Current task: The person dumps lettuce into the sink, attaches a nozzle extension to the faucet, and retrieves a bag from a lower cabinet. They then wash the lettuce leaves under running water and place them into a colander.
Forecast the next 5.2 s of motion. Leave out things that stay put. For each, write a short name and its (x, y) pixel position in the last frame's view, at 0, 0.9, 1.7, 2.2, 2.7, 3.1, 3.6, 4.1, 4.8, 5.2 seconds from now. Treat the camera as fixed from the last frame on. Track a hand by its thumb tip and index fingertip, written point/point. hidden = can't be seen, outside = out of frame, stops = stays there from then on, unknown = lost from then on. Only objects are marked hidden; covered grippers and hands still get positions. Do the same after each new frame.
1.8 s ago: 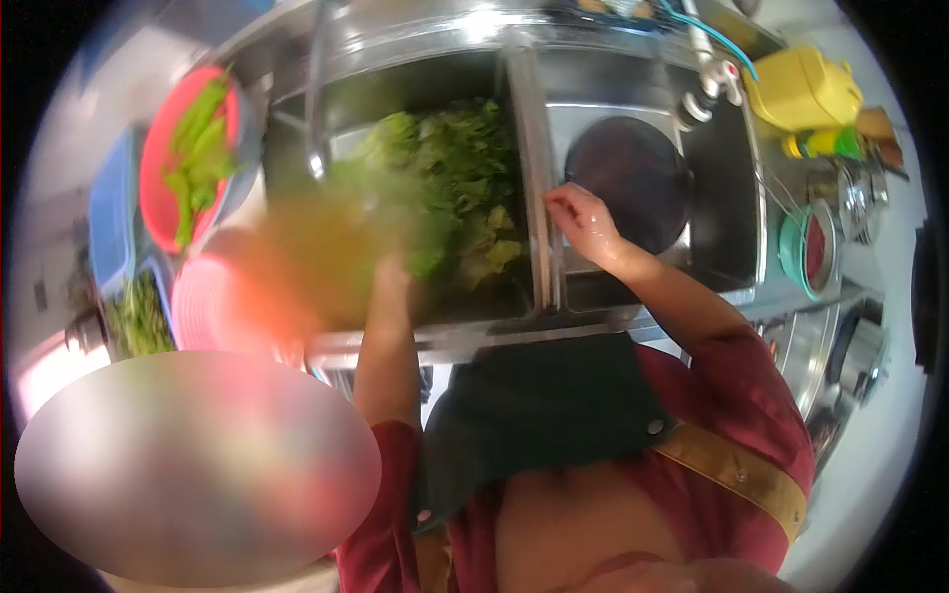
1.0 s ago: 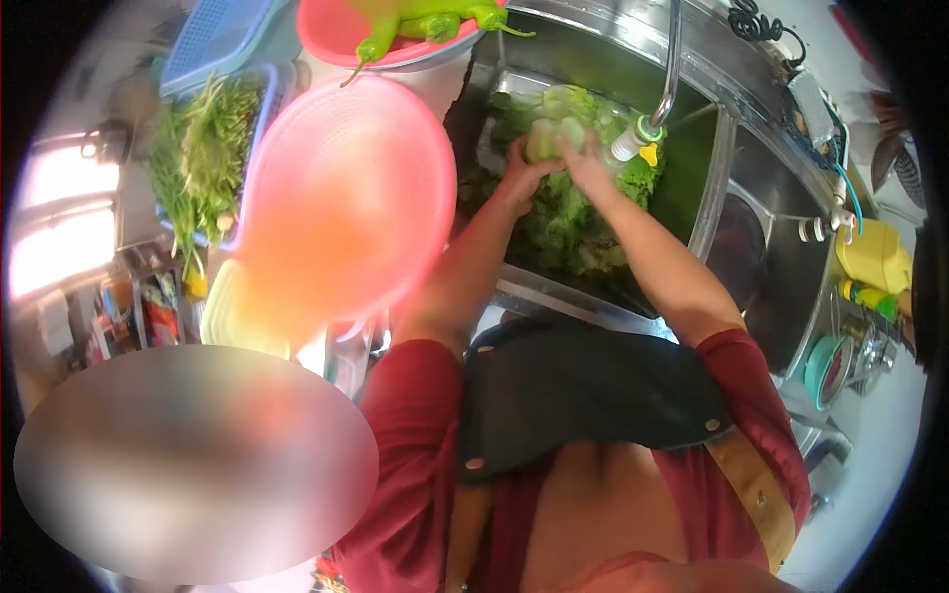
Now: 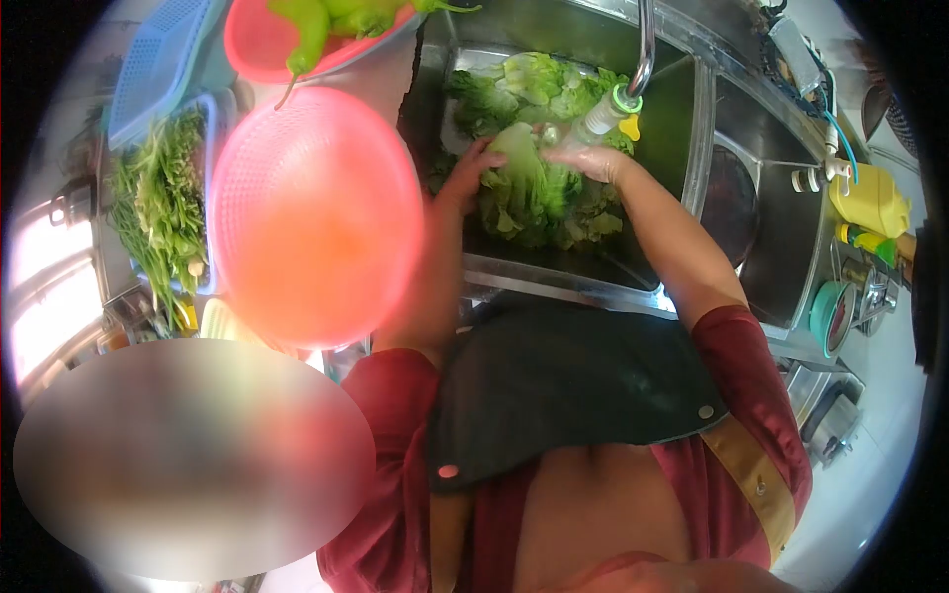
small dark-tipped lettuce head: (528, 181) (543, 172) (509, 90) (364, 148) stops
large green lettuce head: hidden hidden hidden (510, 207) (556, 163) (559, 179) (541, 161) (558, 178) (554, 184) (566, 198)
left hand: (504, 156)/(505, 144) (539, 140)/(523, 124) (525, 95)/(501, 71) (322, 156)/(351, 135) (558, 166)/(506, 117) (511, 153)/(507, 149) (542, 148)/(506, 115) (539, 169)/(514, 133) (523, 147)/(516, 135) (538, 165)/(535, 143)
right hand: (543, 150)/(538, 133) (548, 131)/(549, 126) (553, 166)/(551, 168) (515, 193)/(540, 179) (558, 115)/(555, 117) (580, 147)/(573, 126) (531, 129)/(546, 116) (550, 145)/(550, 122) (544, 137)/(549, 127) (569, 172)/(559, 143)

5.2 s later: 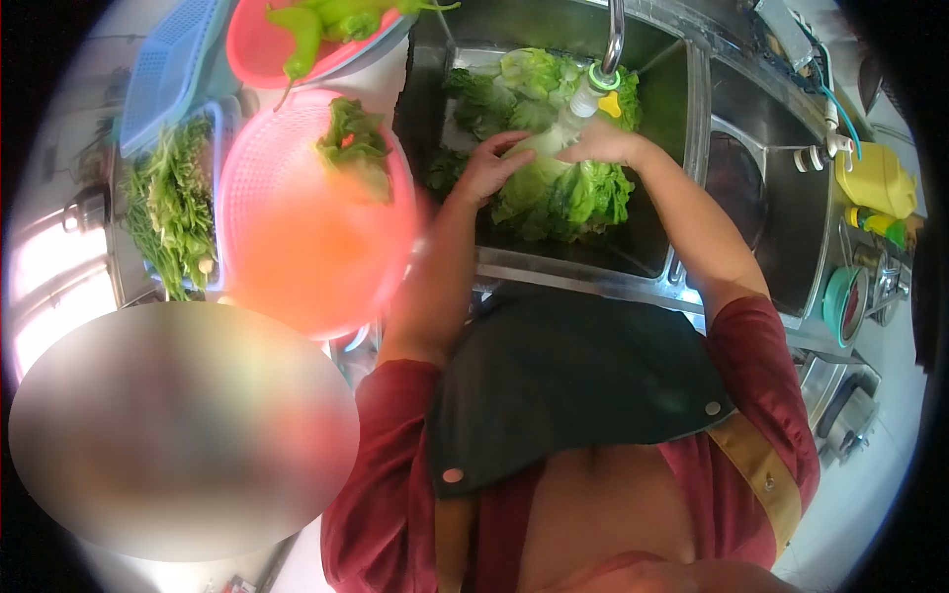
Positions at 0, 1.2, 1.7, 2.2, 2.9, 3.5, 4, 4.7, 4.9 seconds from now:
large green lettuce head: (560, 185) (543, 172) (547, 176) (560, 177) (561, 127) (537, 141) (482, 104) (308, 126) (316, 124)
left hand: (531, 154)/(528, 134) (521, 138)/(502, 126) (506, 128)/(516, 122) (541, 164)/(518, 132) (565, 178)/(520, 126) (532, 136)/(520, 120) (480, 102)/(423, 73) (287, 158)/(253, 150) (349, 155)/(304, 128)
right hand: (561, 159)/(550, 132) (537, 129)/(543, 118) (542, 129)/(548, 121) (546, 151)/(544, 127) (582, 84)/(581, 80) (565, 133)/(572, 118) (546, 138)/(536, 124) (500, 217)/(497, 189) (495, 231)/(491, 196)

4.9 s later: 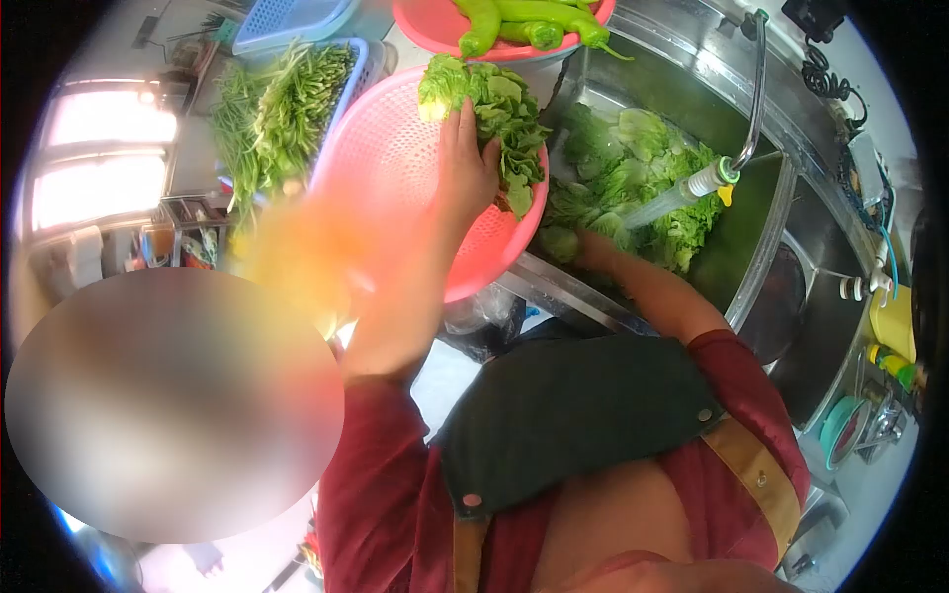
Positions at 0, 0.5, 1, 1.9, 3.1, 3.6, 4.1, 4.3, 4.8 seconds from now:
small pale lettuce head: (560, 243) (653, 233) (647, 210) (634, 209) (456, 217) stops
light green lettuce head: hidden hidden hidden hidden (652, 214) (639, 206) (640, 196) (636, 209) (646, 219)
left hand: (497, 145)/(466, 102) (636, 222)/(654, 192) (648, 204)/(638, 179) (630, 181)/(625, 166) (656, 390)/(712, 384) (637, 398)/(686, 383) (650, 231)/(643, 196) (633, 212)/(620, 183) (641, 212)/(628, 190)
right hand: (571, 265)/(577, 232) (655, 185)/(647, 191) (663, 192)/(662, 185) (651, 185)/(648, 176) (663, 200)/(657, 192) (656, 181)/(637, 178) (640, 188)/(650, 169) (642, 207)/(640, 179) (654, 197)/(654, 183)

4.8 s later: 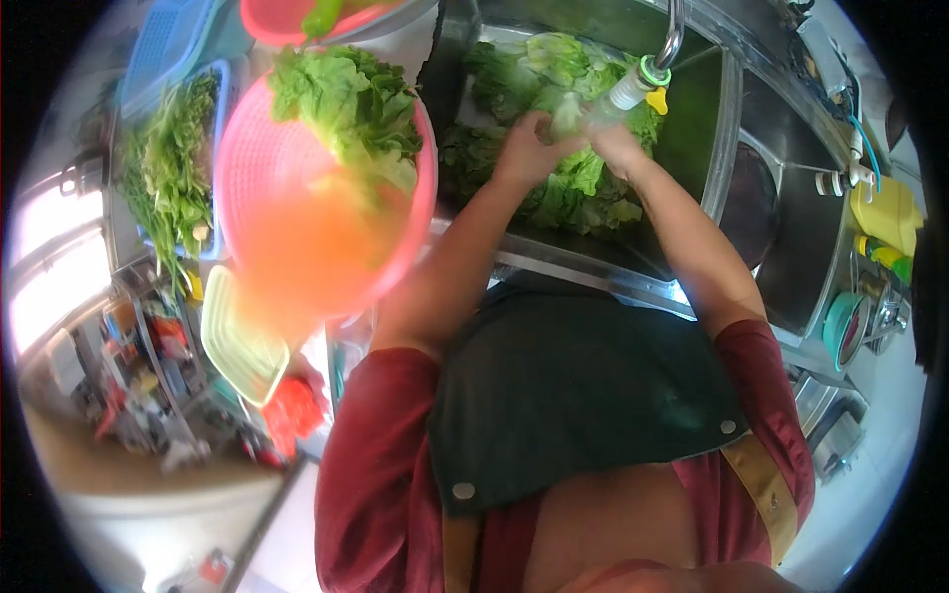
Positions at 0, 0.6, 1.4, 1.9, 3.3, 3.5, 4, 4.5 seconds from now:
light green lettuce head: (574, 148) (575, 151) (587, 158) (586, 156) (601, 178) (614, 157) (606, 141) (584, 140)
left hand: (565, 142)/(544, 122) (553, 139)/(549, 122) (562, 148)/(558, 136) (564, 145)/(563, 133) (564, 164)/(561, 153) (580, 136)/(574, 126) (574, 123)/(563, 97) (568, 119)/(544, 102)
right hand: (576, 122)/(575, 107) (575, 130)/(575, 114) (583, 145)/(575, 132) (587, 139)/(579, 132) (597, 145)/(582, 144) (614, 122)/(604, 123) (605, 94)/(597, 85) (571, 116)/(575, 98)

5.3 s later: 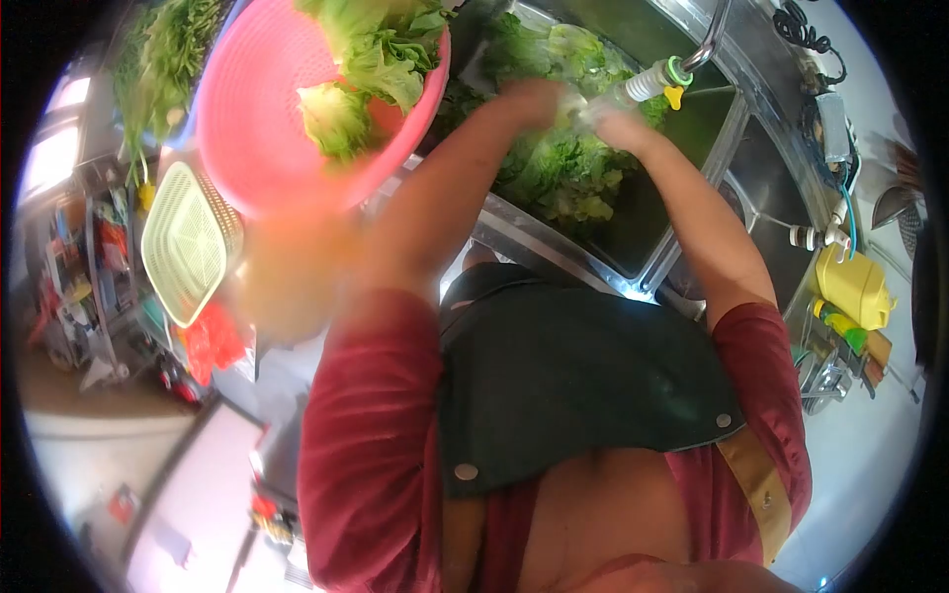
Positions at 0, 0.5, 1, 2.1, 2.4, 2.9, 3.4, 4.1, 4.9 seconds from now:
light green lettuce head: (571, 133) (569, 129) (575, 133) (333, 101) (324, 77) (374, 106) (376, 95) (389, 76) (389, 76)
loose leafy lettuce head: hidden hidden hidden hidden hidden hidden hidden (555, 165) (543, 124)
left hand: (544, 115)/(553, 98) (555, 96)/(561, 78) (569, 76)/(559, 71) (356, 255)/(348, 244) (295, 220)/(292, 209) (362, 225)/(361, 180) (362, 149)/(346, 102) (549, 176)/(550, 141) (543, 111)/(524, 84)
right hand: (589, 117)/(594, 107) (565, 103)/(565, 94) (572, 115)/(566, 107) (311, 125)/(298, 112) (301, 118)/(301, 102) (313, 128)/(325, 101) (456, 115)/(431, 93) (543, 133)/(551, 130) (583, 102)/(573, 79)

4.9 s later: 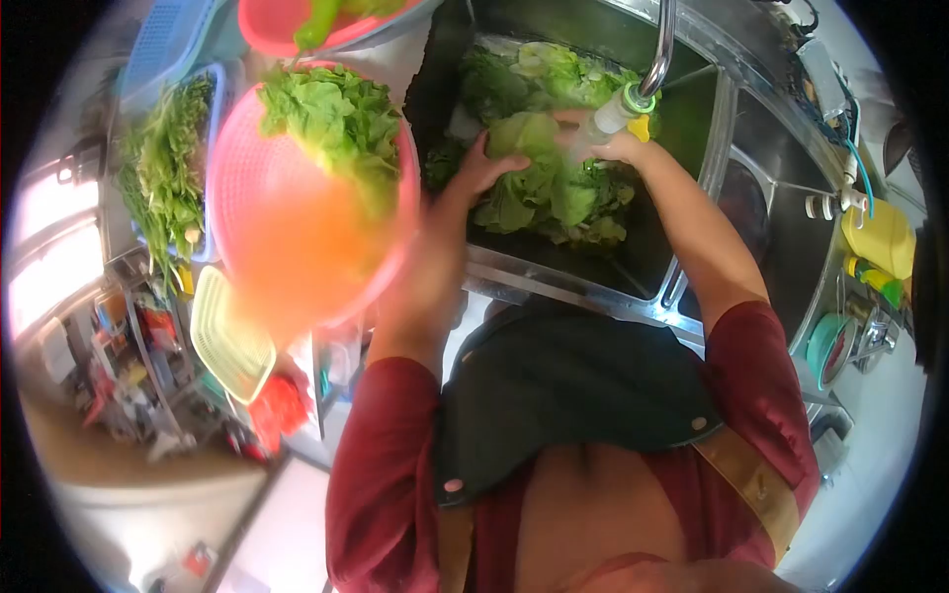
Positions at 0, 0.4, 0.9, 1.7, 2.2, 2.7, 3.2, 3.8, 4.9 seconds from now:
loose leafy lettuce head: (531, 170) (524, 167) (538, 153) (551, 156) (548, 166) (570, 162) (548, 149) (587, 181) (549, 147)
left hand: (526, 159)/(504, 131) (492, 133)/(477, 136) (519, 149)/(499, 120) (514, 154)/(496, 123) (521, 153)/(510, 130) (537, 165)/(516, 141) (502, 140)/(496, 133) (561, 136)/(560, 156) (541, 142)/(518, 122)
right hand: (562, 139)/(548, 115) (542, 129)/(536, 114) (540, 122)/(553, 107) (553, 136)/(557, 108) (591, 138)/(583, 110) (560, 126)/(559, 113) (580, 115)/(570, 101) (582, 139)/(573, 130) (568, 113)/(558, 106)

